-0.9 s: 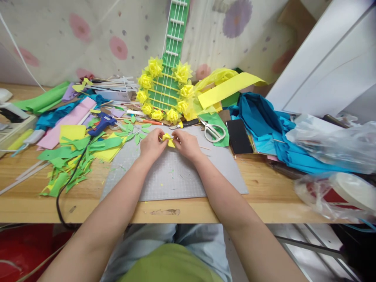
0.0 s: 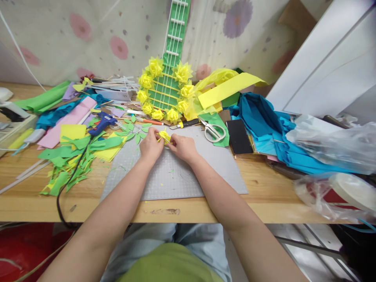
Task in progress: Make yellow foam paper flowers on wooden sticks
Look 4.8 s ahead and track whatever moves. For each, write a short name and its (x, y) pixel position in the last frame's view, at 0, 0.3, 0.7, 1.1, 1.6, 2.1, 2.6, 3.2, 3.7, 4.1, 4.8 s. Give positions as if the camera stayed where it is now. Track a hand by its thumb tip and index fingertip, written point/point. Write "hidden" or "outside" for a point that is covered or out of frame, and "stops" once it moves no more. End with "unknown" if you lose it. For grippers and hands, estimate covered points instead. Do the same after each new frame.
yellow foam flower: (164, 137) (164, 137) (157, 134) (167, 137) (171, 135) (170, 135) (167, 133) (171, 130) (171, 131) (171, 132) (169, 134)
wooden stick: hidden hidden (180, 144) (181, 145) (185, 145) (184, 144) (182, 143) (186, 144) (188, 143) stops
left hand: (161, 140)/(158, 133) (158, 139)/(155, 133) (149, 135)/(147, 129) (159, 138)/(157, 130) (169, 142)/(166, 134) (165, 140)/(161, 133) (166, 139)/(157, 133) (166, 140)/(165, 133) (167, 141)/(166, 137) stops
right hand: (167, 144)/(171, 143) (168, 145)/(170, 145) (178, 138)/(177, 138) (168, 142)/(173, 140) (174, 141)/(175, 143) (176, 141)/(176, 141) (169, 139)/(167, 136) (173, 139)/(168, 134) (171, 139)/(168, 138) stops

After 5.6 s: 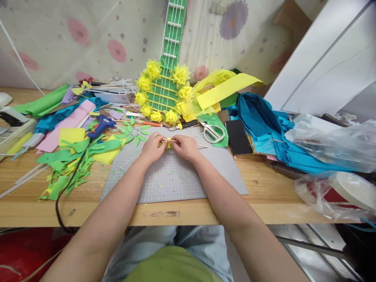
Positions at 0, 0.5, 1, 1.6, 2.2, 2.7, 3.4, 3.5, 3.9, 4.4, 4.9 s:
yellow foam flower: (169, 142) (168, 140) (170, 142) (168, 140) (166, 140) (165, 141) (166, 140) (166, 140) (166, 140) (166, 137) (166, 134)

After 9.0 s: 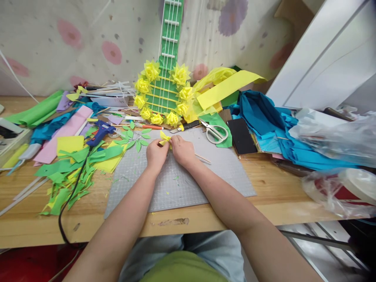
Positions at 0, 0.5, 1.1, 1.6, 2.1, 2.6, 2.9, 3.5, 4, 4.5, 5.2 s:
yellow foam flower: (165, 138) (167, 137) (166, 136) (164, 136) (164, 137) (167, 136) (167, 136) (160, 134) (168, 140) (173, 138) (171, 141)
left hand: (168, 143)/(167, 142) (167, 142)/(167, 142) (168, 142)/(167, 142) (163, 140)/(164, 141) (163, 139)/(162, 142) (169, 141)/(167, 141) (167, 142)/(167, 143) (158, 139)/(158, 138) (164, 142)/(163, 141) (171, 149)/(166, 141) (164, 145)/(162, 142)
right hand: (171, 141)/(172, 142) (173, 141)/(173, 142) (171, 142)/(172, 143) (169, 144)/(171, 143) (169, 145)/(170, 144) (173, 141)/(175, 142) (172, 142)/(173, 143) (172, 143)/(174, 143) (176, 143)/(176, 140) (182, 142)/(181, 142) (181, 143)/(179, 143)

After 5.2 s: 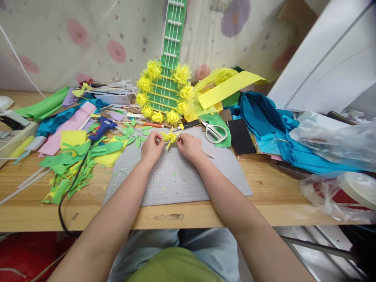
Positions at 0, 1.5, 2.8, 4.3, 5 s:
left hand: (163, 142)/(161, 139) (169, 144)/(167, 134) (171, 143)/(167, 132) (166, 142)/(164, 135) (168, 141)/(166, 143)

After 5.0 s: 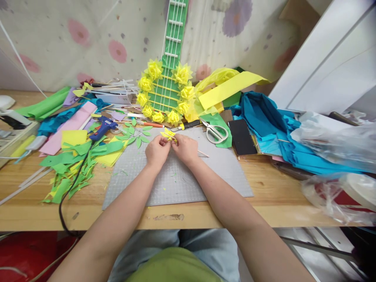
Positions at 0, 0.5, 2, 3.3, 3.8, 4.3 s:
yellow foam flower: (168, 135) (168, 134) (173, 129) (178, 132) (179, 131) (182, 133)
wooden stick: (187, 147) (188, 147) (182, 154) (185, 163) (183, 158) (176, 165)
left hand: (169, 141)/(167, 143) (171, 139)/(172, 140) (165, 133)/(162, 138) (169, 138)/(168, 139) (172, 133)/(170, 135) (175, 136)/(175, 136)
right hand: (174, 141)/(173, 141) (174, 142)/(174, 142) (188, 126)/(187, 129) (173, 139)/(177, 133) (176, 136)/(179, 133) (179, 134)/(179, 133)

